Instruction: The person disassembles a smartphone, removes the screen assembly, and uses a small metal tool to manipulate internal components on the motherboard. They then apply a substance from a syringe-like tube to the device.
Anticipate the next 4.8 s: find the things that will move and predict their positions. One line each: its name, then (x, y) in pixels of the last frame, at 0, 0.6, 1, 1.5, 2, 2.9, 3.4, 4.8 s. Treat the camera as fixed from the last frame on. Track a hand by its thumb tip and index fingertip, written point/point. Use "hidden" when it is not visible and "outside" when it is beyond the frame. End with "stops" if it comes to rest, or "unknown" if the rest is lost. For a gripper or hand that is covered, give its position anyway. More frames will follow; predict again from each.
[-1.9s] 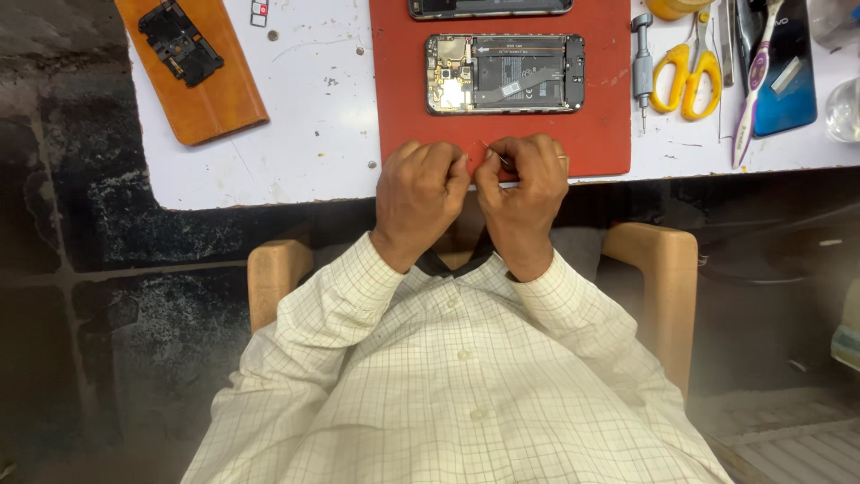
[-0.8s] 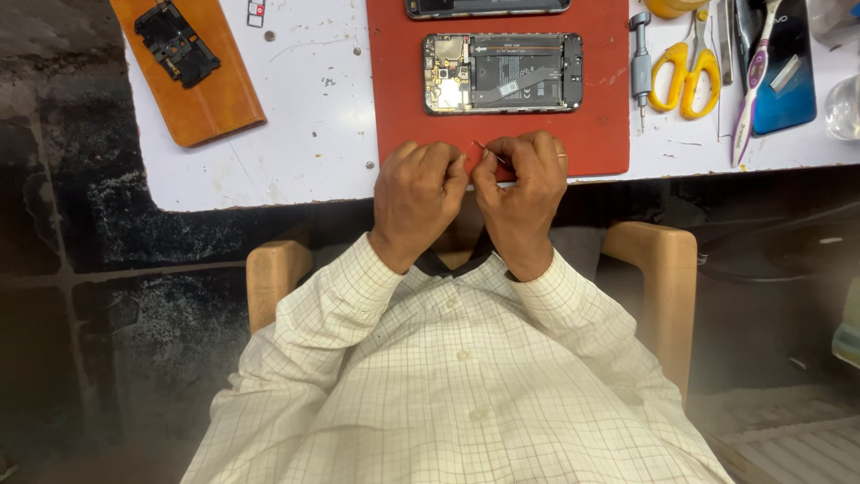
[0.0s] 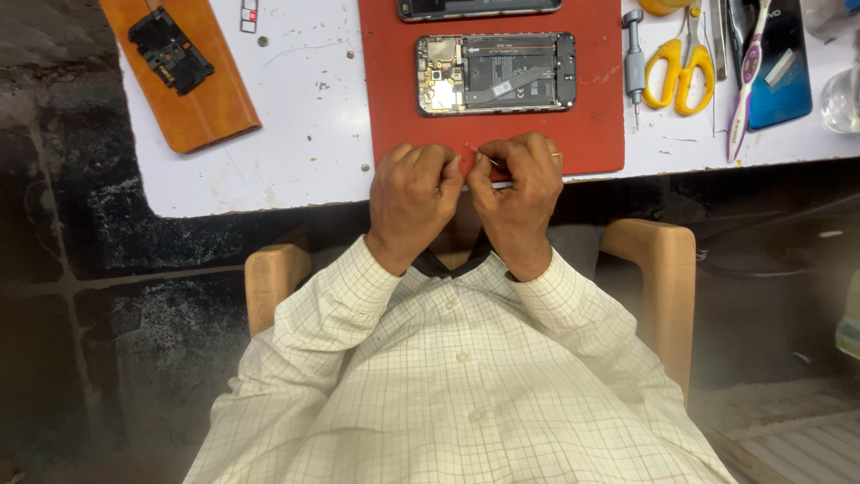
small thin metal blade tool: (482, 156) (483, 154) (482, 156) (484, 153) (484, 156) (486, 148) (483, 153) (473, 129)
left hand: (454, 158)/(446, 167) (455, 160)/(446, 168) (456, 159)/(447, 167) (456, 159)/(447, 167) (456, 160)/(447, 168) (454, 160)/(445, 168) (452, 160)/(445, 168) (444, 164)/(432, 185)
right hand: (482, 151)/(485, 153) (481, 151)/(486, 152) (482, 154)/(485, 157) (485, 151)/(489, 153) (486, 155)/(489, 153) (490, 148)/(492, 146) (483, 152)/(486, 150) (489, 151)/(472, 139)

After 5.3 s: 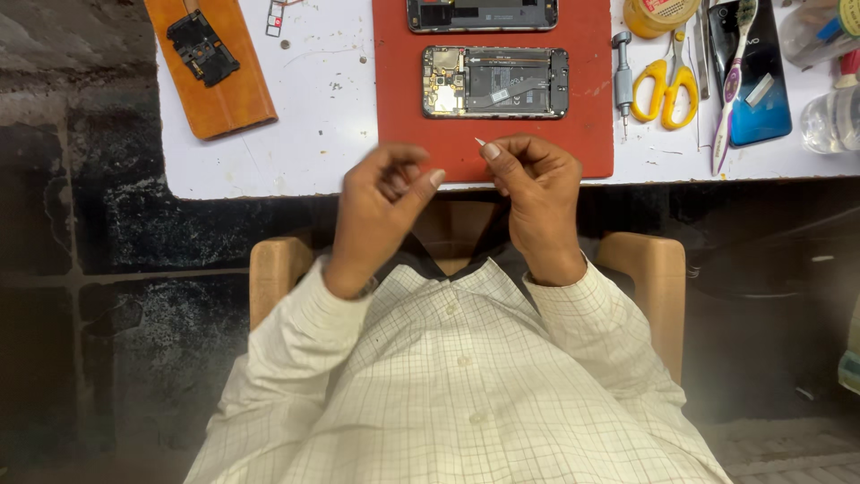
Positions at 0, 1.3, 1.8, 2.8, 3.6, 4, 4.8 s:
small thin metal blade tool: (484, 144) (496, 153) (482, 160) (486, 163) (472, 163) stops
left hand: (443, 172)/(430, 157) (444, 164)/(438, 170) (448, 166)/(442, 171) (446, 168)/(440, 172) (448, 168)/(441, 176) stops
right hand: (490, 148)/(487, 152) (496, 160)/(497, 146) (490, 167)/(489, 158) (491, 170)/(493, 162) (480, 167)/(479, 161) stops

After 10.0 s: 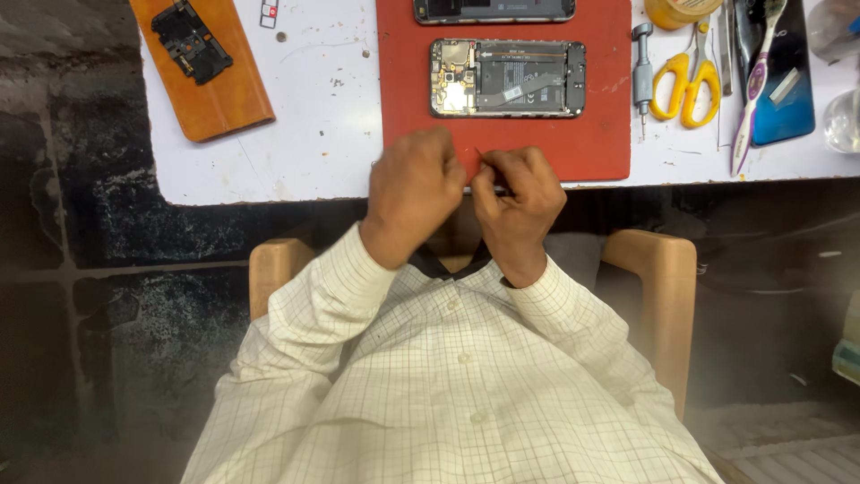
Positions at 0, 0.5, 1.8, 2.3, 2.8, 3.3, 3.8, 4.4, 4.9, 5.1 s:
small thin metal blade tool: (481, 159) (481, 162) (486, 156) (519, 140) (502, 159) (452, 169) (467, 161) (484, 152) hidden hidden
left hand: (452, 162)/(441, 166) (458, 167)/(455, 171) (458, 168)/(451, 166) (457, 157)/(453, 156) (429, 133)/(436, 119) (427, 147)/(436, 132) (461, 177)/(466, 154) (431, 166)/(428, 162) (443, 192)/(429, 151) (437, 236)/(442, 205)
right hand: (488, 163)/(487, 154) (483, 161)/(483, 156) (491, 157)/(489, 153) (521, 141)/(525, 140) (507, 159)/(496, 139) (453, 169)/(461, 164) (471, 176)/(470, 167) (481, 169)/(482, 162) (463, 170)/(467, 164) (433, 181)/(438, 169)

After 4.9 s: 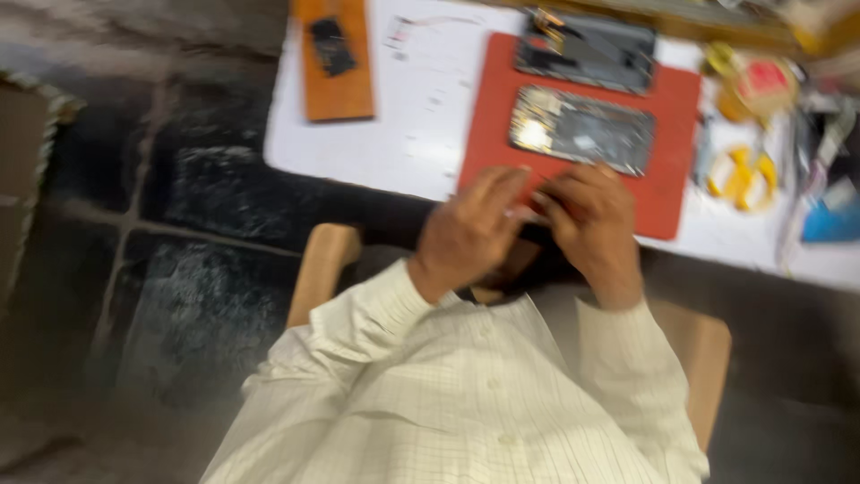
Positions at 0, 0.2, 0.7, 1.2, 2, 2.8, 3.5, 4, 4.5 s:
small thin metal blade tool: hidden hidden hidden hidden (544, 188) (533, 203) (538, 205) (541, 205) (533, 206)
left hand: (526, 208)/(527, 169) (515, 242)/(534, 212) (526, 221)/(534, 197) (518, 219)/(517, 210) (503, 193)/(497, 198) (507, 208)/(498, 216) stops
right hand: (542, 199)/(547, 194) (514, 200)/(523, 190) (532, 218)/(533, 207) (534, 219)/(538, 214) (551, 188)/(557, 181) (539, 208)/(541, 203) (543, 210)/(545, 203) stops

